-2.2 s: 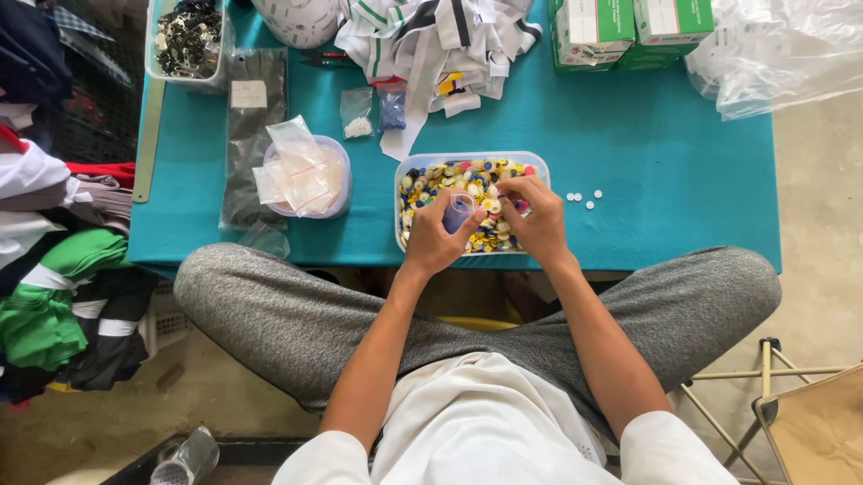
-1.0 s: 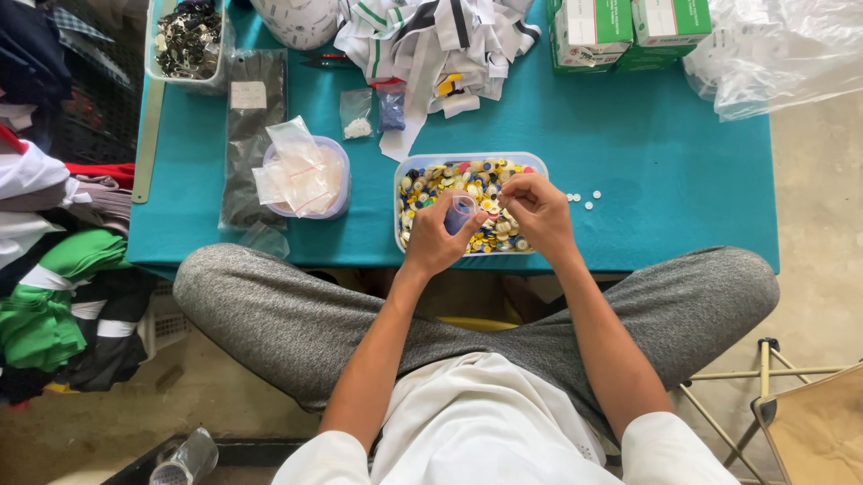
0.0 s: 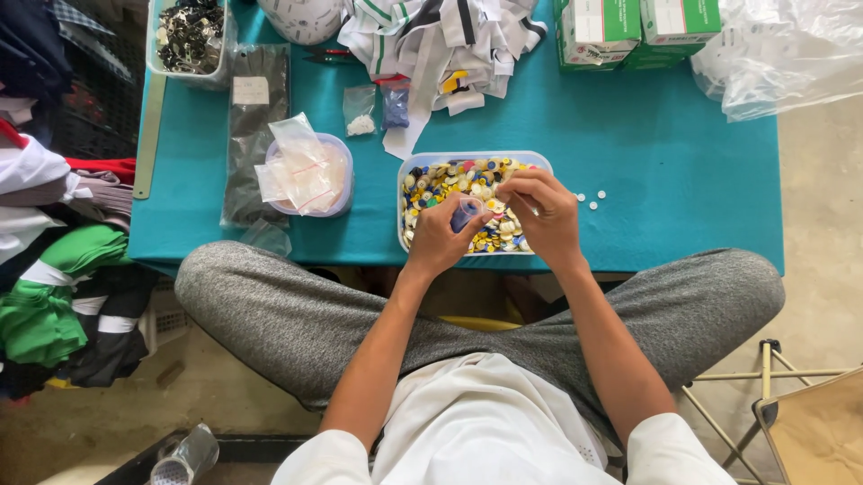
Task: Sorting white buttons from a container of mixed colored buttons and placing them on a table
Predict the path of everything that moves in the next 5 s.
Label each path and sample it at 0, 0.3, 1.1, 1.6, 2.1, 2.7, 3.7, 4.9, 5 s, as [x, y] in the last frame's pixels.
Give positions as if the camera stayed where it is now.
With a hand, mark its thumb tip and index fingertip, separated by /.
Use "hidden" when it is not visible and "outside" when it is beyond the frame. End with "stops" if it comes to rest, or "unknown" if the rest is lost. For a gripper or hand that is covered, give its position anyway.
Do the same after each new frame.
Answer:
left hand: [492, 215]/[477, 210] [496, 221]/[485, 207] [481, 206]/[462, 196] [487, 208]/[474, 197] [493, 217]/[477, 211] [492, 222]/[493, 205] [494, 227]/[489, 202] [482, 204]/[466, 198] [483, 203]/[467, 198]
right hand: [499, 189]/[496, 186] [498, 195]/[486, 190] [515, 210]/[509, 203] [518, 204]/[513, 194] [501, 198]/[499, 190] [504, 205]/[490, 205] [490, 207]/[483, 205] [515, 196]/[506, 182] [504, 195]/[498, 183]

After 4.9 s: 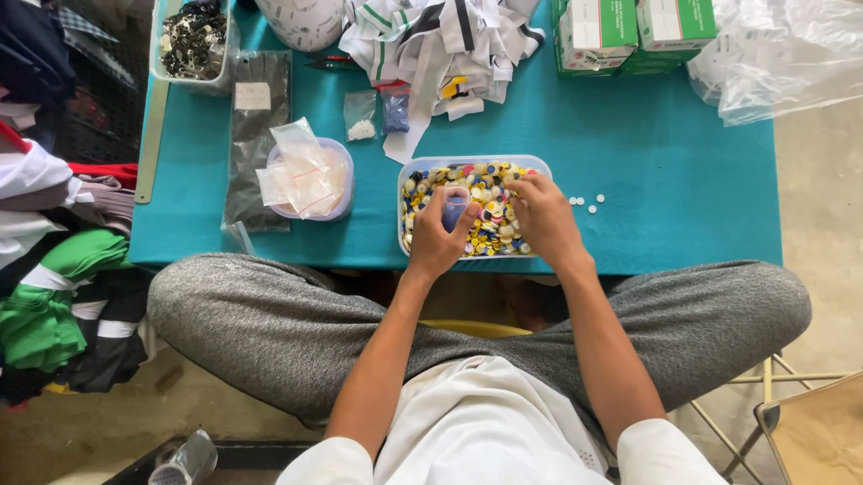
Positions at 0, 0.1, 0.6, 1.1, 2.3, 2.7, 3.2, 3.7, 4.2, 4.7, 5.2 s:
left hand: [482, 206]/[466, 201] [483, 205]/[467, 200] [485, 206]/[469, 201] [487, 208]/[471, 203] [487, 207]/[471, 200] [473, 196]/[460, 192] [472, 196]/[454, 181] [484, 207]/[467, 192] [493, 218]/[479, 204] [472, 197]/[468, 195] [469, 190]/[460, 190]
right hand: [514, 199]/[506, 184] [504, 198]/[498, 186] [506, 211]/[502, 206] [501, 205]/[496, 199] [503, 205]/[492, 196] [487, 229]/[483, 216] [487, 221]/[484, 213] [495, 210]/[495, 206] [501, 198]/[496, 193] [489, 230]/[485, 214] [485, 230]/[486, 221]

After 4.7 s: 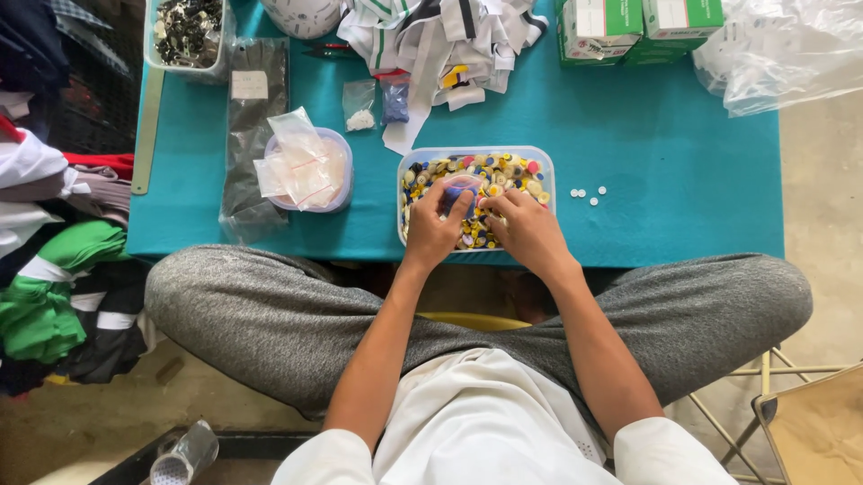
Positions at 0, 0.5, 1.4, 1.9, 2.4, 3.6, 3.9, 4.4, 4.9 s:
small clear bag of blue buttons: [458, 194] [452, 194] [471, 213] [460, 201] [463, 190] [455, 191] stops
left hand: [473, 188]/[469, 187] [469, 181]/[461, 181] [499, 218]/[485, 205] [483, 208]/[474, 192] [476, 202]/[463, 186] [463, 188]/[461, 184] [457, 182]/[459, 184] [457, 183]/[458, 184] [473, 189]/[459, 171]
right hand: [490, 222]/[486, 206] [486, 223]/[486, 214] [488, 202]/[492, 193] [499, 204]/[499, 196] [489, 232]/[490, 219] [508, 198]/[502, 187] [517, 196]/[505, 176] [518, 194]/[513, 176] [504, 189]/[494, 172]

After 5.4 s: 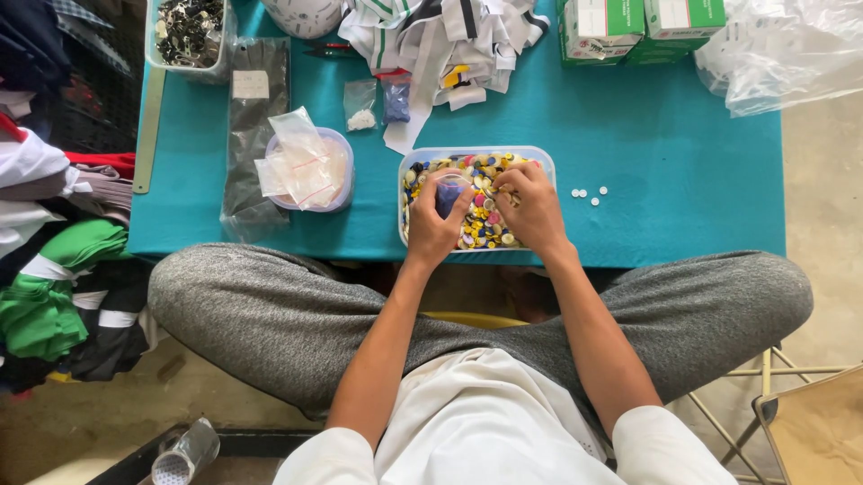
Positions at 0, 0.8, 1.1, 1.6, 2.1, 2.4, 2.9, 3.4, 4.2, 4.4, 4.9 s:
small clear bag of blue buttons: [449, 193] [457, 197] [470, 206] [477, 200] [441, 190] [429, 175] [436, 188] [438, 189] [451, 196] [459, 202] [457, 200]
left hand: [473, 189]/[461, 173] [480, 192]/[466, 175] [499, 210]/[486, 187] [488, 208]/[487, 196] [475, 202]/[460, 174] [460, 176]/[444, 162] [457, 179]/[449, 179] [461, 181]/[453, 180] [475, 195]/[464, 191] [480, 203]/[467, 198] [477, 204]/[462, 197]
right hand: [501, 194]/[495, 186] [499, 187]/[498, 178] [490, 193]/[486, 190] [507, 203]/[491, 187] [519, 191]/[509, 174] [494, 214]/[487, 178] [512, 187]/[498, 174] [518, 193]/[504, 169] [523, 198]/[510, 179] [515, 193]/[507, 176] [505, 181]/[497, 169]

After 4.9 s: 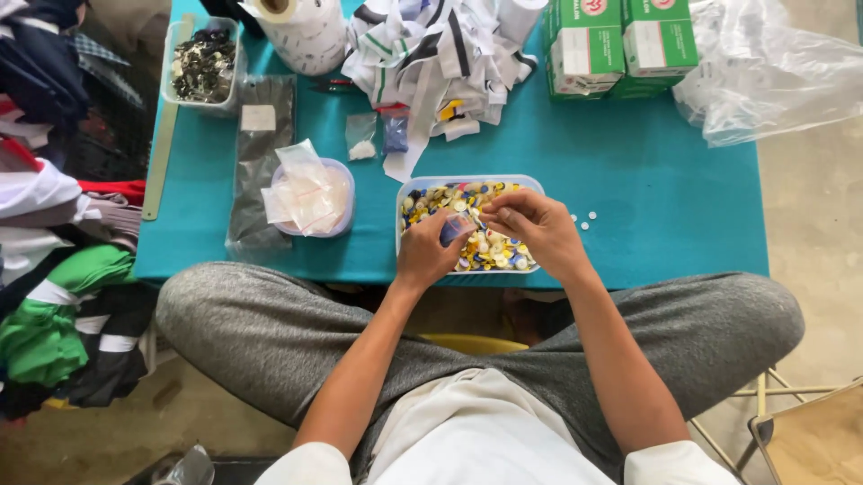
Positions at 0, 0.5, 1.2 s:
left hand: [475, 231]/[460, 224] [474, 228]/[458, 225] [489, 248]/[476, 234]
right hand: [501, 211]/[493, 199] [493, 219]/[500, 201] [477, 226]/[470, 224]

